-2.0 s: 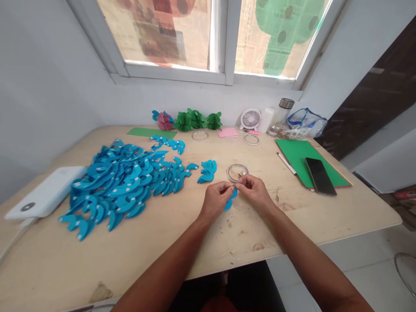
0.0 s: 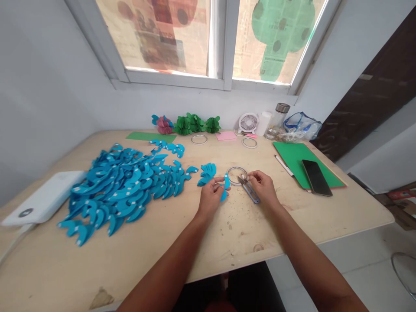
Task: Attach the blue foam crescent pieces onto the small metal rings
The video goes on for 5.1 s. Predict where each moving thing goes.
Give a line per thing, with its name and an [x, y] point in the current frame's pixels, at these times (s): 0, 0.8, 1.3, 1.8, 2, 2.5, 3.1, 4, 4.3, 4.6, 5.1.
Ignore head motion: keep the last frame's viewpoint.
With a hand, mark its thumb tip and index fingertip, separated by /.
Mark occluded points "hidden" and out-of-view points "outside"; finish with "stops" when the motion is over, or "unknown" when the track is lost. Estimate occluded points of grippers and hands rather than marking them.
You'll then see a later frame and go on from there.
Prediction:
right hand: [251, 178]/[247, 178] [247, 178]/[242, 176] [246, 175]/[243, 177] [246, 176]/[244, 176] [245, 176]/[244, 176] [246, 172]/[244, 173] [228, 184]/[227, 186] [232, 184]/[230, 186] stops

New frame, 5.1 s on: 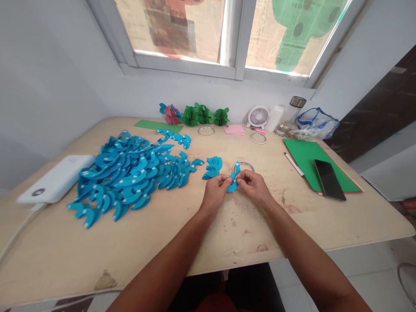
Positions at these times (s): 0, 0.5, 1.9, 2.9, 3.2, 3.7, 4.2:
right hand: [239, 181]/[236, 182] [239, 182]/[236, 182] [239, 182]/[236, 183] [240, 180]/[236, 181] [241, 175]/[240, 178] [243, 174]/[243, 180] [252, 175]/[248, 174]

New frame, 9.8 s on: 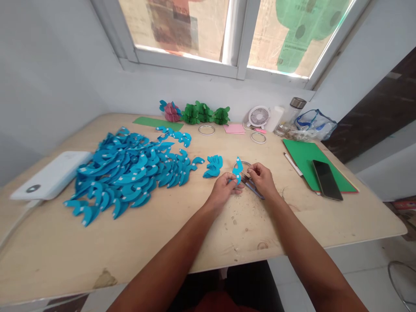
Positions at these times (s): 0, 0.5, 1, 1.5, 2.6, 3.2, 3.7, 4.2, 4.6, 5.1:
right hand: [249, 171]/[250, 173] [242, 175]/[244, 177] [252, 168]/[252, 172] [262, 166]/[262, 172] [250, 175]/[247, 174] [249, 177]/[246, 177] [246, 175]/[245, 176] [245, 174]/[245, 176] [246, 174]/[244, 175] [248, 172]/[247, 174]

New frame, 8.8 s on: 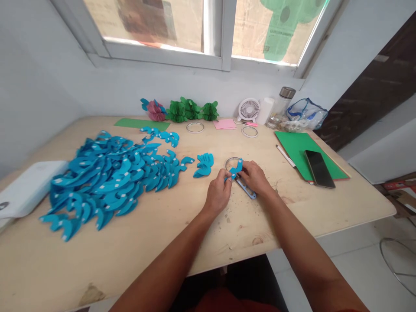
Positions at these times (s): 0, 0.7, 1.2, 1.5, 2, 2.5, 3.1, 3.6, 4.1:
small bunch of blue foam crescents: [236, 170] [235, 170] [236, 170] [235, 169] [236, 170] [237, 170] [225, 164] stops
left hand: [229, 179]/[232, 178] [229, 179]/[231, 179] [229, 179]/[231, 179] [229, 179]/[231, 179] [229, 180]/[232, 179] [229, 180]/[233, 179] [228, 174]/[226, 174] [227, 172]/[226, 170] [228, 173]/[226, 170]
right hand: [240, 172]/[239, 173] [241, 171]/[239, 174] [239, 172]/[238, 174] [239, 172]/[238, 174] [237, 172]/[236, 173] [239, 174]/[238, 175] [240, 170]/[238, 171] [233, 174]/[229, 174] [234, 172]/[228, 173]

